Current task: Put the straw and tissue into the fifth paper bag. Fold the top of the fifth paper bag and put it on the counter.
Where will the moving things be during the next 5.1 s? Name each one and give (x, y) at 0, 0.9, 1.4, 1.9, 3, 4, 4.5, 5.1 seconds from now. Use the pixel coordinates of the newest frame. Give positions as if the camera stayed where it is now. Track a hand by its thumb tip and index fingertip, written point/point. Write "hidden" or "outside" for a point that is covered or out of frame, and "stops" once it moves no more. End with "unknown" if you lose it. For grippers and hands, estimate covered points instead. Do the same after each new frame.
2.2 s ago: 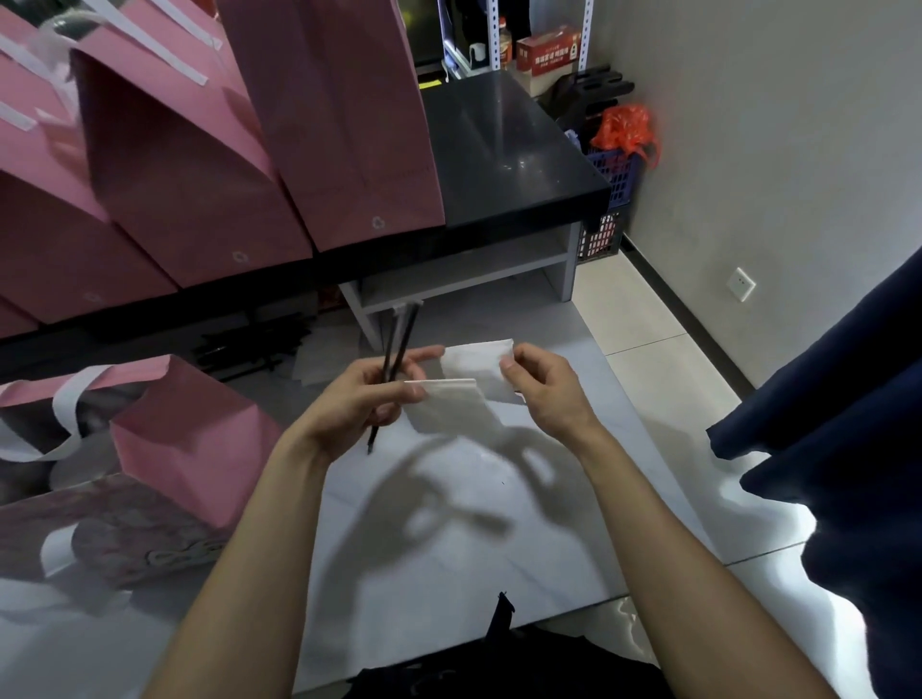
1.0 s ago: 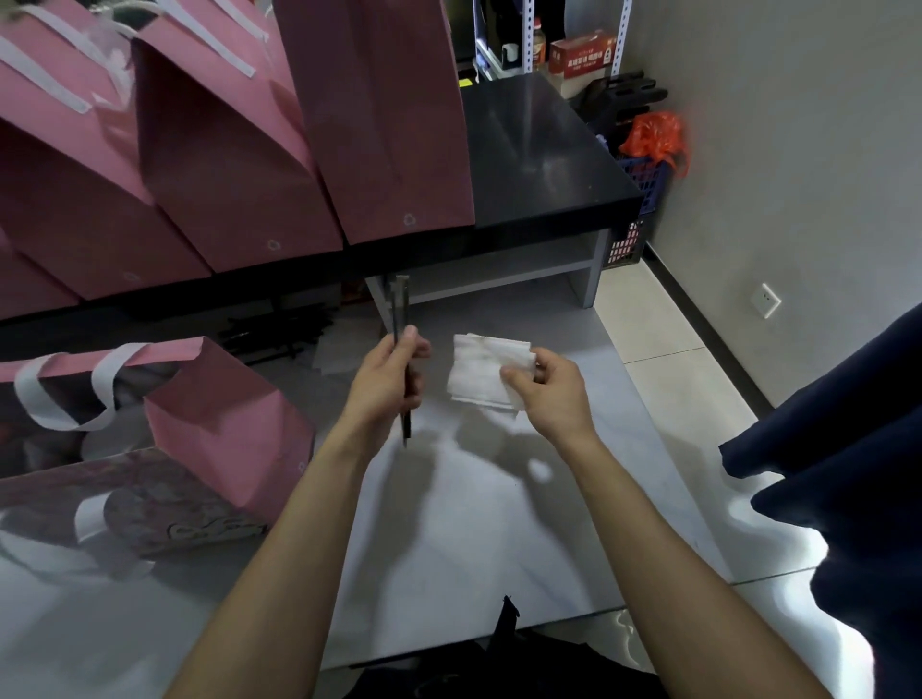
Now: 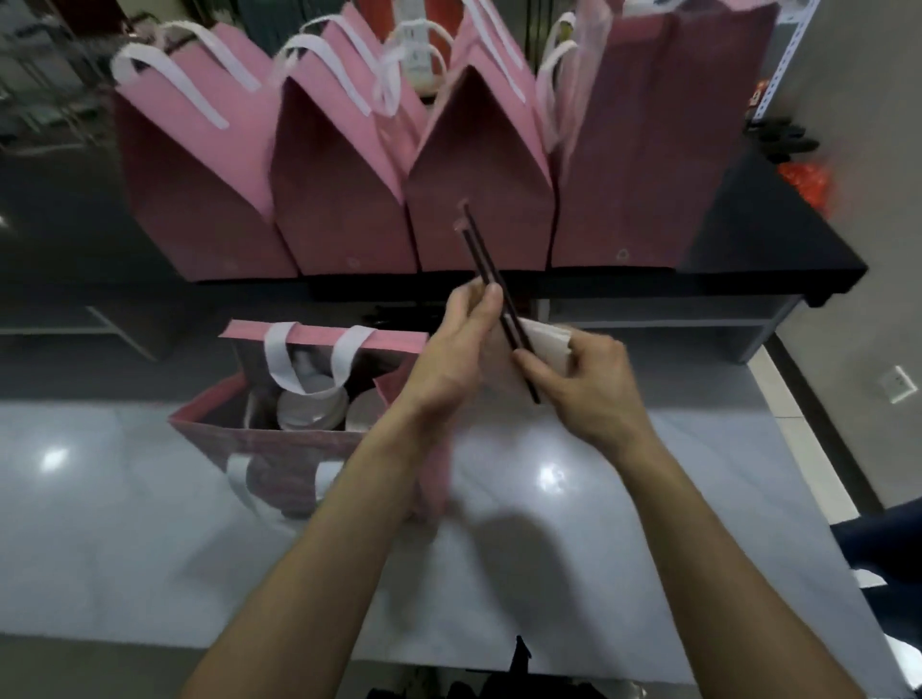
black wrapped straws: (500, 300) (306, 422) hidden hidden hidden hidden hidden hidden
white folded tissue: (539, 350) (343, 428) hidden hidden hidden hidden hidden hidden
pink patterned bag with white handles: (324, 429) (342, 439) (332, 442) (354, 431) (367, 429) (366, 434) stops
left hand: (495, 288)/(505, 282) (243, 474)/(239, 313) (205, 447)/(247, 362) (202, 366)/(231, 352) (268, 379)/(269, 336) (254, 392)/(244, 362) (270, 377)/(273, 365) (270, 377)/(270, 368)
right hand: (520, 352)/(516, 331) (370, 427)/(363, 424) (313, 378)/(323, 365) (374, 465)/(414, 392) (406, 408)/(421, 366) (407, 415)/(426, 369) (401, 397)/(414, 375) (410, 381)/(422, 373)

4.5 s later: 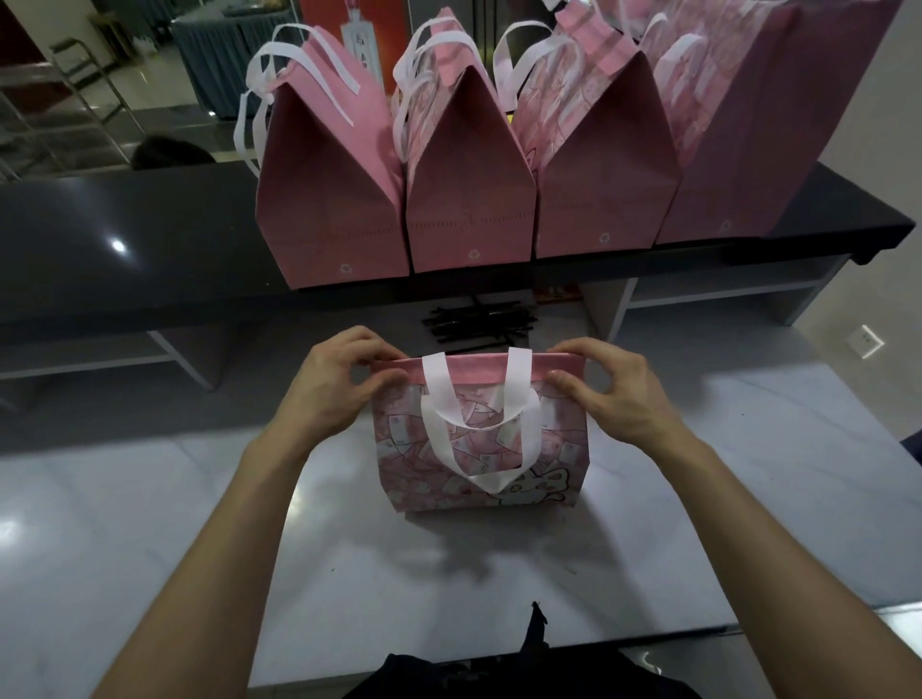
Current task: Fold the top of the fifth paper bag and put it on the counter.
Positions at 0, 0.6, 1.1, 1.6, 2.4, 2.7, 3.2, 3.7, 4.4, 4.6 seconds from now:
pink patterned bag with white handles: (481, 431) (482, 430) (482, 434) (479, 434) (471, 442) (468, 439) (464, 437) (443, 439) (58, 408) (9, 291)
left hand: (401, 376)/(403, 363) (399, 376)/(396, 368) (466, 383)/(455, 368) (439, 363)/(439, 325) (365, 437)/(369, 400) (482, 565)/(407, 453) (480, 540)/(422, 461) (472, 560)/(390, 448) (96, 542)/outside (42, 447)/outside
right hand: (550, 377)/(551, 356) (551, 361)/(552, 355) (487, 382)/(496, 370) (519, 363)/(524, 320) (535, 479)/(525, 410) (521, 521)/(520, 422) (514, 528)/(517, 435) (479, 545)/(502, 415) (115, 553)/(157, 371) (96, 423)/(136, 255)

